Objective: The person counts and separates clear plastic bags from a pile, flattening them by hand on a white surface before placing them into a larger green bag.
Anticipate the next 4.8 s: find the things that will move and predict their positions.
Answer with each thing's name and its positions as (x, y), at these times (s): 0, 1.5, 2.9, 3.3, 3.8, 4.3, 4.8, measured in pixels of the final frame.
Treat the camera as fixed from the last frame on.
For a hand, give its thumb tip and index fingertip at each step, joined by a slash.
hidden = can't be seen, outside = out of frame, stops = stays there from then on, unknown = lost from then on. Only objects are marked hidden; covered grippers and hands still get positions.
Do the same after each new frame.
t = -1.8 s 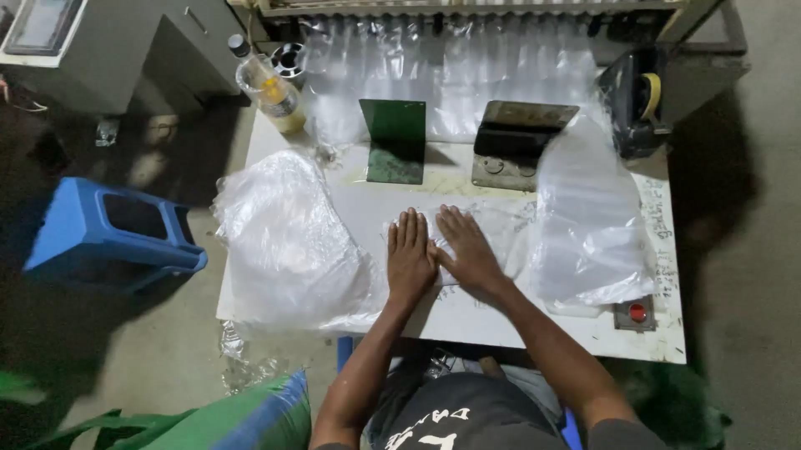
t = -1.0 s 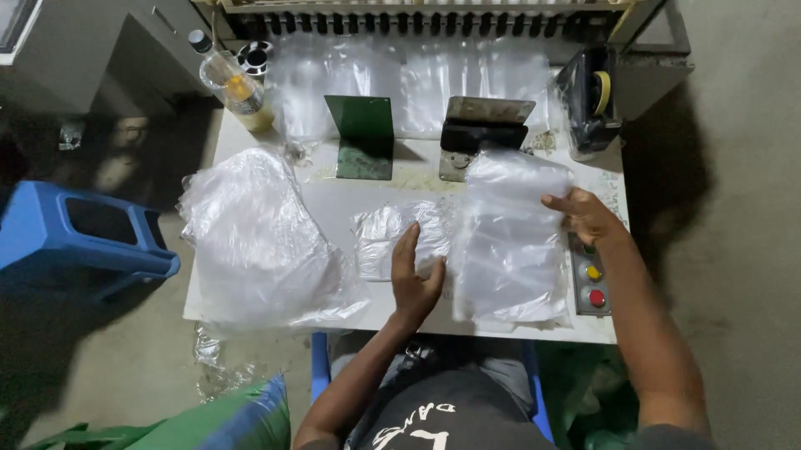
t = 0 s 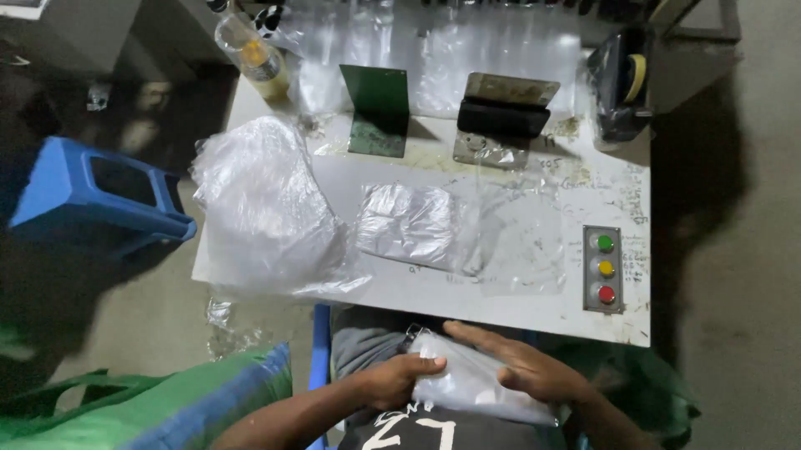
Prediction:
folded packet of clear plastic bags: (408, 225) (416, 230) (406, 283) (495, 273) (503, 284) (516, 268) (440, 288)
single clear plastic bag: hidden hidden (280, 261) (381, 241) (454, 251) (448, 239) (444, 261)
left hand: (446, 360)/(457, 379) (404, 221)/(400, 193) (247, 244)/(246, 249) (408, 248)/(412, 236) (393, 233)/(439, 243) (435, 245)/(429, 242) (436, 270)/(430, 256)
right hand: (498, 372)/(452, 331) (357, 233)/(357, 202) (444, 321)/(425, 283) (521, 269)/(519, 263) (514, 336)/(508, 299) (532, 286)/(534, 273) (457, 274)/(459, 264)

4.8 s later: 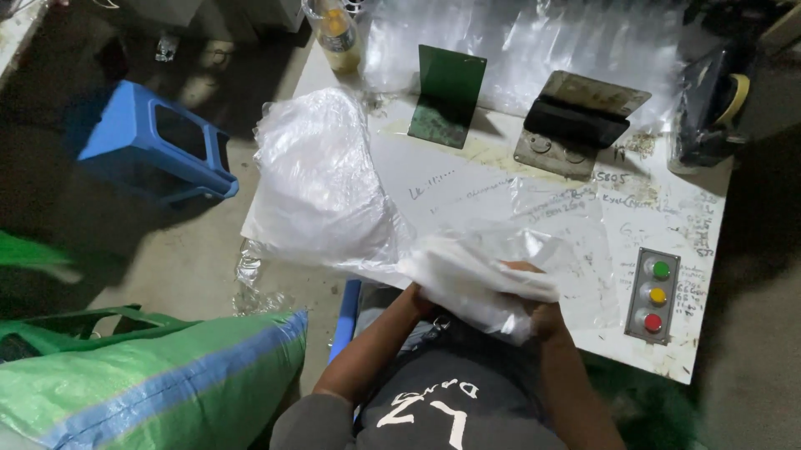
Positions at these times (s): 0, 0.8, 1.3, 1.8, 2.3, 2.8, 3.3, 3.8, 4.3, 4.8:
folded packet of clear plastic bags: (482, 283) (521, 244) (486, 241) (490, 244) (483, 265) (484, 304) (480, 308) (473, 231) (486, 248) (511, 298)
single clear plastic bag: (488, 256) (513, 231) (495, 247) (526, 247) hidden hidden hidden hidden hidden hidden
left hand: (479, 264)/(475, 249) (525, 263)/(525, 261) (552, 350)/(558, 340) (439, 255)/(443, 220) (476, 272)/(470, 250) (485, 256)/(483, 244) (480, 277)/(471, 277) (473, 253)/(471, 242) (522, 274)/(523, 276) (523, 270)/(519, 263)
right hand: (504, 271)/(507, 261) (526, 285)/(530, 258) (551, 249)/(549, 232) (439, 231)/(460, 208) (493, 253)/(502, 227) (507, 258)/(509, 246) (509, 275)/(508, 274) (742, 117)/(721, 136) (617, 222)/(611, 228) (512, 301)/(522, 265)

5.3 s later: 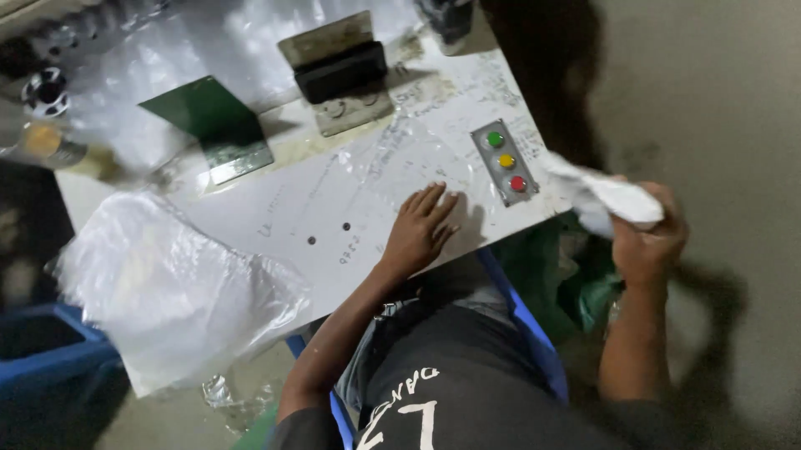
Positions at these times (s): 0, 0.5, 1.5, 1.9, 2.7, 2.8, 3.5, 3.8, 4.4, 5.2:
loose transparent plastic bag: (407, 175) (321, 193) (212, 199) (212, 199) (212, 199) (200, 220) hidden hidden hidden hidden
stack of clear plastic bags: hidden hidden (144, 86) (139, 66) (327, 268) (348, 281) (369, 222) (296, 141) (347, 211) (352, 228)
stack of clear plastic bags: hidden hidden (322, 16) (329, 14) (446, 129) stops
left hand: (456, 228)/(454, 196) (380, 227)/(351, 195) (61, 116)/(123, 136) (139, 82)/(135, 97) (306, 283)/(259, 259) (324, 288)/(286, 255) (310, 235)/(324, 238) (290, 172)/(284, 164) (318, 246)/(322, 267) (322, 227)/(323, 222)
right hand: (608, 205)/(626, 194) (604, 240)/(617, 240) outside (361, 18)/(380, 2) (313, 206)/(298, 144) (287, 205)/(272, 168) (396, 165)/(386, 192) (320, 146)/(318, 141) (415, 215)/(418, 202) (379, 239)/(371, 230)

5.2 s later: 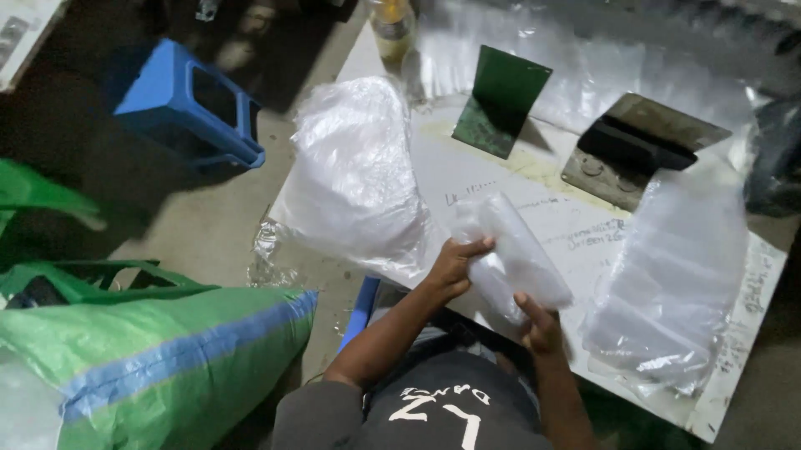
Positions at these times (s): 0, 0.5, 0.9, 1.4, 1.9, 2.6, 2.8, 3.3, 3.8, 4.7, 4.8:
stack of clear plastic bags: (511, 260) (519, 272) (513, 286) (626, 312) (585, 301) (551, 276) (570, 269) (555, 246) (506, 235) (521, 216) (526, 217)
single clear plastic bag: hidden (350, 213) (379, 195) (540, 265) (508, 253) (542, 254) (550, 249) (552, 253) hidden hidden hidden
left hand: (498, 240)/(495, 234) (328, 197)/(316, 199) (429, 220)/(419, 227) (470, 216)/(512, 241) (476, 230)/(474, 233) (490, 256)/(514, 230) (510, 276)/(521, 269) (553, 368)/(557, 346) (508, 231)/(506, 193) (488, 199)/(489, 176) (476, 200)/(478, 184)
right hand: (520, 287)/(518, 272) (546, 277)/(558, 258) (560, 294)/(584, 287) (604, 358)/(656, 328) (580, 312)/(601, 281) (536, 300)/(541, 274) (570, 285)/(572, 268) (584, 249)/(580, 245) (545, 238)/(546, 215) (633, 238)/(651, 215) (698, 247)/(738, 237)

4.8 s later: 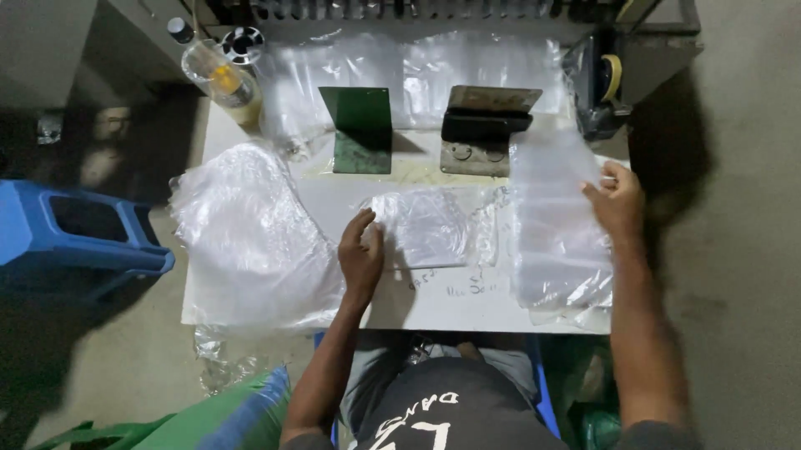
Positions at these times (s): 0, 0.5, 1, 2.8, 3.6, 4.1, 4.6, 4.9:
stack of clear plastic bags: (422, 228) (410, 237) (410, 237) (403, 246) (410, 247) (422, 289) (551, 257) (593, 284)
stack of clear plastic bags: (561, 222) (536, 226) (474, 350) hidden hidden hidden hidden hidden
single clear plastic bag: hidden hidden hidden hidden hidden (278, 293) (480, 270) (479, 265)
left hand: (379, 227)/(374, 213) (474, 274)/(427, 223) (450, 368)/(463, 359) (390, 233)/(376, 198) (400, 236)/(353, 207) (252, 283)/(244, 288) (450, 254)/(451, 258) (415, 237)/(455, 246)
right hand: (571, 188)/(595, 168) (542, 216)/(571, 204) (539, 360)/(532, 295) (361, 248)/(365, 210) (420, 251)/(425, 244) (455, 298)/(440, 274) (570, 283)/(575, 262) (602, 307)/(604, 296)

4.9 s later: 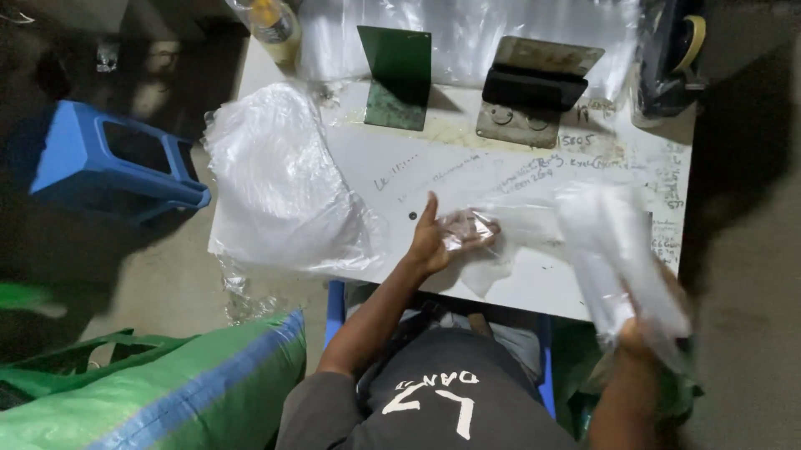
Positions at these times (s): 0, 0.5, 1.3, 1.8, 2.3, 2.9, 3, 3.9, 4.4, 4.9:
stack of clear plastic bags: (619, 269) (594, 254) (473, 250) (494, 220) (466, 220) (478, 228) (477, 226) (470, 290) (472, 303) (450, 247)
single clear plastic bag: (501, 235) (462, 224) (473, 243) (482, 201) (480, 234) (509, 228) hidden hidden hidden hidden
left hand: (439, 197)/(479, 213) (406, 221)/(412, 228) (440, 230)/(440, 205) (487, 243)/(489, 238) (540, 314)/(540, 313) (457, 249)/(464, 222) (452, 243)/(459, 213) (467, 243)/(467, 235) (473, 262)/(459, 259) (436, 249)/(434, 246)
right hand: (625, 296)/(629, 285) (608, 260)/(627, 239) (481, 278)/(479, 250) (509, 242)/(510, 233) (507, 230)/(507, 217) (394, 244)/(397, 210) (402, 239)/(415, 198) (485, 244)/(487, 239) (479, 261)/(488, 259) (686, 108)/(685, 104)

